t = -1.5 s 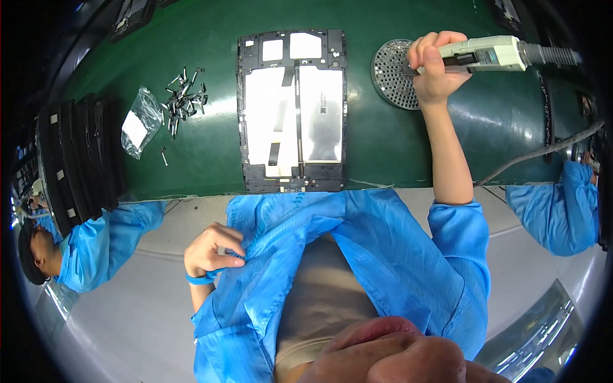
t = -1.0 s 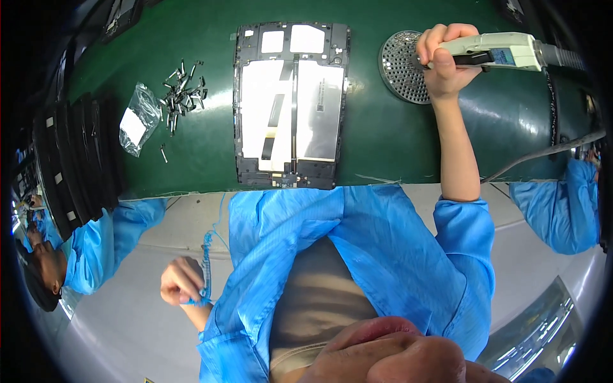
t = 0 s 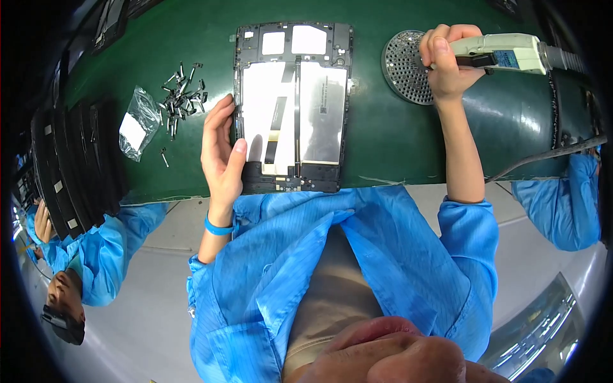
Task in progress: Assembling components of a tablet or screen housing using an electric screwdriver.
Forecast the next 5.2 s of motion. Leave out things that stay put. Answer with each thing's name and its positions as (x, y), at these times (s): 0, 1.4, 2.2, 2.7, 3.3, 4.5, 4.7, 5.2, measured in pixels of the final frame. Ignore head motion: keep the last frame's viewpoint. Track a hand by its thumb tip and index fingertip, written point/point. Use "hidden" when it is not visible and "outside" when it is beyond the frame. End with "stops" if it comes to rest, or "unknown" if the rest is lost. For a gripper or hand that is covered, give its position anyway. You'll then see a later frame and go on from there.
white electric screwdriver: (490, 54) (498, 67) (503, 43) (508, 32) (504, 27) outside stops
black tablet housing with silver panel: (293, 109) (322, 109) (322, 109) (322, 109) (322, 109) (320, 127) stops
small metal bracket: hidden hidden hidden (269, 29) (284, 31) (287, 49) stops
left hand: (243, 138)/(230, 105) (206, 81)/(203, 76) (213, 69)/(204, 73) (251, 37)/(252, 28) (270, 32)/(267, 28) (277, 50)/(281, 46) stops
right hand: (435, 36)/(449, 37) (516, 117)/(463, 29) (537, 97)/(466, 5) (548, 83)/outside (545, 77)/outside (248, 33)/outside (251, 32)/(280, 2) (250, 26)/(279, 1)

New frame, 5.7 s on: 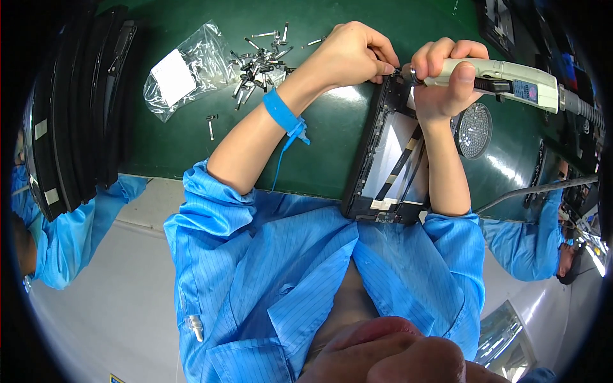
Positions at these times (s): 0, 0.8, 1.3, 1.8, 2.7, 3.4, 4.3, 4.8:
white electric screwdriver: (491, 80) (491, 81) (489, 82) (484, 84) (570, 118) (586, 186) (585, 192) (566, 182)
black tablet housing with silver panel: (396, 153) (396, 153) (394, 153) (394, 153) (436, 175) outside outside outside
black tablet housing with silver panel: (498, 24) (498, 24) (498, 24) (498, 24) (498, 24) (498, 24) (383, 18) (366, 57)
left hand: (388, 68)/(395, 66) (387, 68)/(391, 66) (388, 67)/(391, 65) (386, 68)/(390, 67) (386, 163)/(360, 139) unknown
right hand: (459, 63)/(458, 54) (459, 63)/(458, 55) (437, 62)/(454, 55) (418, 54)/(442, 53) (579, 103)/(557, 83) (594, 181)/(587, 165) (598, 206)/(591, 183) (565, 190)/(560, 161)

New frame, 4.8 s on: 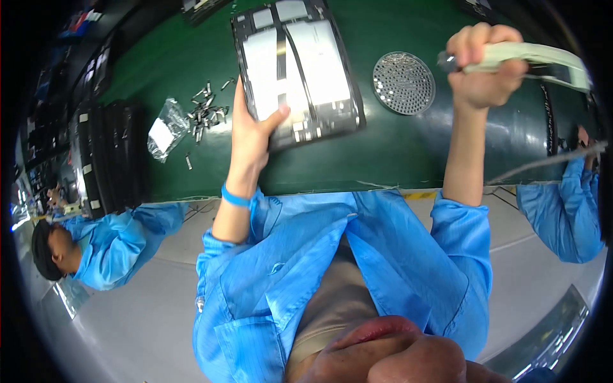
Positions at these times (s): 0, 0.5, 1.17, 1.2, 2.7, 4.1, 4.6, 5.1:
white electric screwdriver: (517, 57) (463, 75) (456, 70) (455, 70) (459, 74) (430, 20) (417, 16) (315, 22)
black tablet housing with silver panel: (295, 73) (308, 102) (309, 102) (309, 102) (301, 110) (299, 116) (299, 116) (289, 130)
small metal bracket: hidden hidden hidden hidden hidden (287, 51) (291, 50) (296, 70)
left hand: (289, 108)/(259, 75) (306, 154)/(261, 103) (301, 147)/(273, 111) (300, 146)/(272, 111) (298, 153)/(282, 118) (275, 49)/(275, 48) (280, 51)/(279, 47) (285, 70)/(288, 70)
right hand: (519, 67)/(491, 40) (420, 88)/(438, 63) (418, 68)/(435, 60) (417, 69)/(435, 60) (448, 93)/(440, 58) (459, 36)/(396, 3) (435, 37)/(382, 5) (288, 58)/(294, 26)

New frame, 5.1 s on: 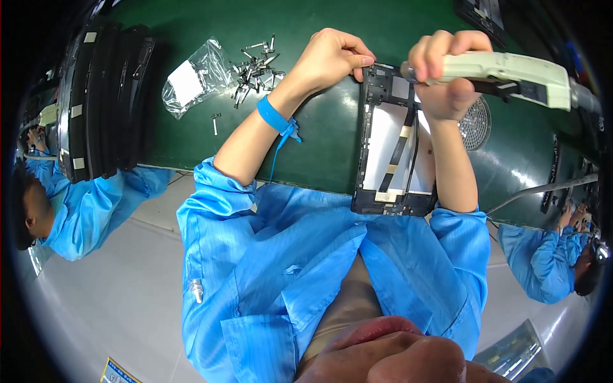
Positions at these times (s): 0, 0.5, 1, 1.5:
white electric screwdriver: (498, 74) (454, 57) (444, 56) (437, 55)
black tablet housing with silver panel: (398, 142) (381, 137) (374, 136) (366, 136)
right hand: (468, 90)/(454, 45) (423, 66)/(422, 40) (395, 62)/(413, 40) (366, 42)/(395, 37)

